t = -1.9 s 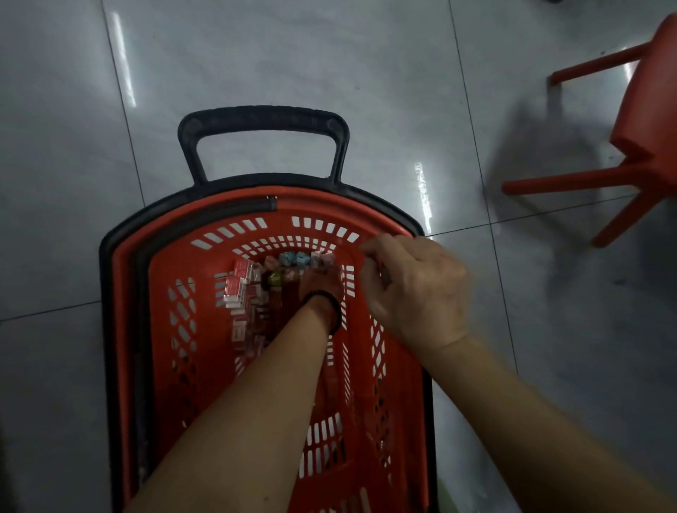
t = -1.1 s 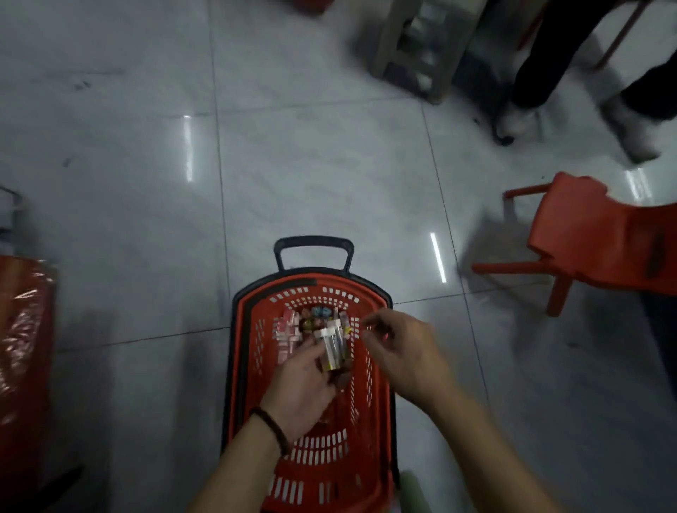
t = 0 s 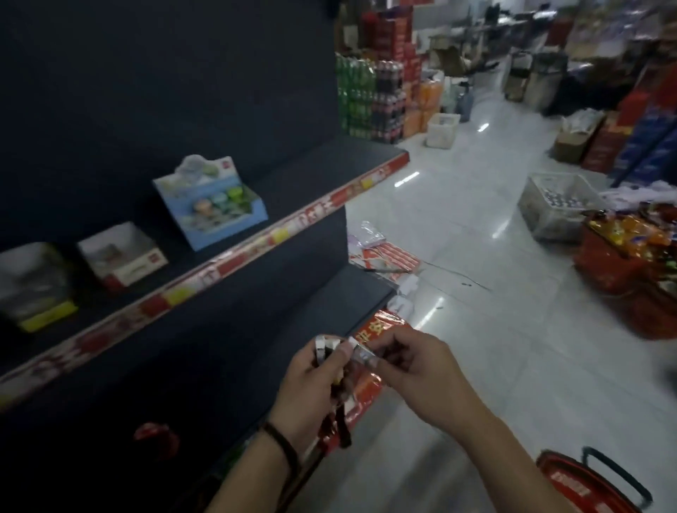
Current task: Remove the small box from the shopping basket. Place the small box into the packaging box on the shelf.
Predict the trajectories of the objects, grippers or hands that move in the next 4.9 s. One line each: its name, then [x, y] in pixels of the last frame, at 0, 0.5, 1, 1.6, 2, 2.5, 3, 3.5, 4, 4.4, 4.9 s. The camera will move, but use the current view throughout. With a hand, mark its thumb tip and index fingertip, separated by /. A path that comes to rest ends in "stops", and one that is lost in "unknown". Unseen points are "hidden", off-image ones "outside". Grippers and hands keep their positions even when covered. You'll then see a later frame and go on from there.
small eraser box with yellow end: [364, 355] [147, 277] [8, 239] [15, 268] [19, 274] hidden hidden hidden hidden hidden hidden
small eraser box with yellow end: [332, 348] [87, 314] outside outside outside outside outside outside [24, 269] hidden hidden
small eraser box with yellow end: [320, 349] [72, 320] outside outside outside outside outside outside outside outside outside
left hand: [351, 344]/[354, 358] [96, 303]/[113, 315] outside outside outside outside outside outside outside outside outside
right hand: [367, 363]/[369, 357] [168, 286]/[157, 278] [35, 228]/[21, 231] [28, 255]/[30, 262] [21, 250]/[11, 262] outside outside [16, 243]/[4, 240] [18, 258]/[21, 265] outside outside

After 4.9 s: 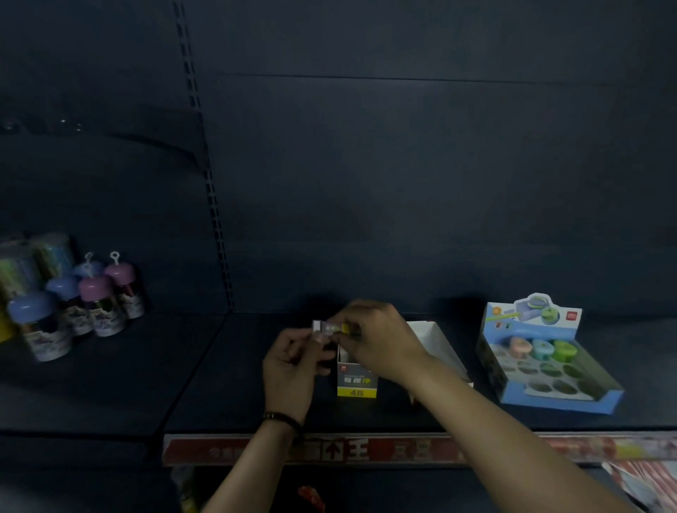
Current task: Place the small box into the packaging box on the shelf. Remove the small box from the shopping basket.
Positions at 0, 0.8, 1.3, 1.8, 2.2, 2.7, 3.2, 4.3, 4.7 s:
small eraser box with yellow end: [331, 329] [356, 352] hidden hidden hidden hidden hidden hidden hidden
left hand: [318, 339]/[317, 336] [353, 380]/[341, 333] [397, 390]/[394, 375] unknown
right hand: [336, 336]/[329, 324] [365, 354]/[359, 357] [488, 417]/[481, 410] unknown

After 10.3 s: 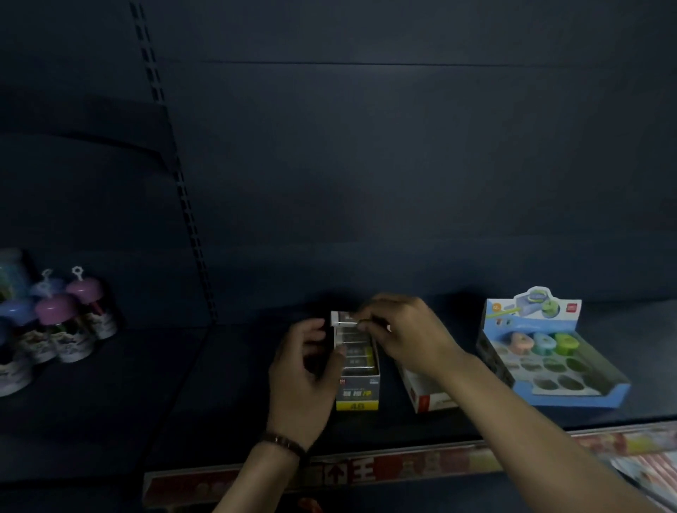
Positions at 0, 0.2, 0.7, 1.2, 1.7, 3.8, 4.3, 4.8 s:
small eraser box with yellow end: [347, 319] [352, 331] [353, 340] hidden hidden hidden hidden hidden
left hand: [341, 348]/[327, 326] [348, 378]/[346, 367] [348, 382]/[348, 376] [365, 412]/[367, 416] outside unknown
right hand: [362, 323]/[355, 318] [367, 330]/[360, 331] [361, 333]/[352, 337] [425, 369]/[409, 364] outside unknown

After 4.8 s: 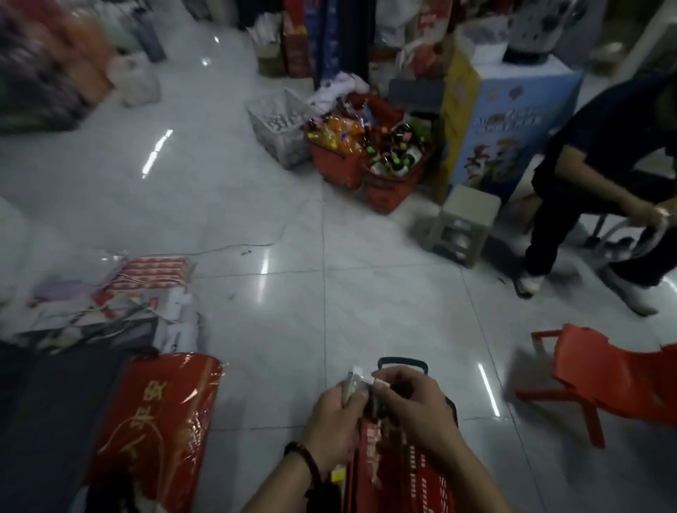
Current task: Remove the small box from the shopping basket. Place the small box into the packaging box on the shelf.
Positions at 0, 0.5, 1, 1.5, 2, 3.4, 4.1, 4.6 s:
small eraser box with yellow end: [378, 393] outside hidden hidden hidden hidden hidden hidden
small eraser box with yellow end: [361, 389] outside hidden hidden hidden hidden hidden hidden
small eraser box with yellow end: [352, 384] outside hidden hidden hidden hidden hidden hidden
small eraser box with yellow end: [337, 473] outside hidden hidden hidden hidden hidden hidden
left hand: [367, 386]/[373, 404] outside unknown
right hand: [377, 387]/[375, 390] outside unknown

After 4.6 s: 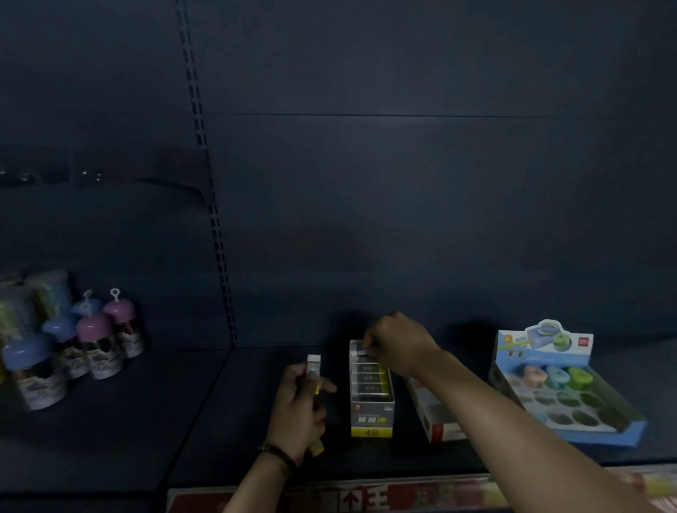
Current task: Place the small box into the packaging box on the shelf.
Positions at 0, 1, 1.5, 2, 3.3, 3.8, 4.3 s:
small eraser box with yellow end: [313, 372] [341, 346] [370, 364] [368, 379] hidden hidden hidden
small eraser box with yellow end: [316, 445] [324, 428] [327, 410] [315, 406] [372, 381] [374, 390] hidden
left hand: [312, 372]/[318, 373] [336, 345]/[339, 343] [320, 398]/[327, 350] [313, 401]/[326, 382] [367, 410]/[365, 392] [365, 411]/[366, 396] [452, 505]/[452, 502]
right hand: [370, 346]/[366, 347] [349, 362]/[352, 338] [374, 367]/[372, 356] [376, 370]/[363, 368] [383, 373]/[379, 371] [386, 370]/[374, 379] outside

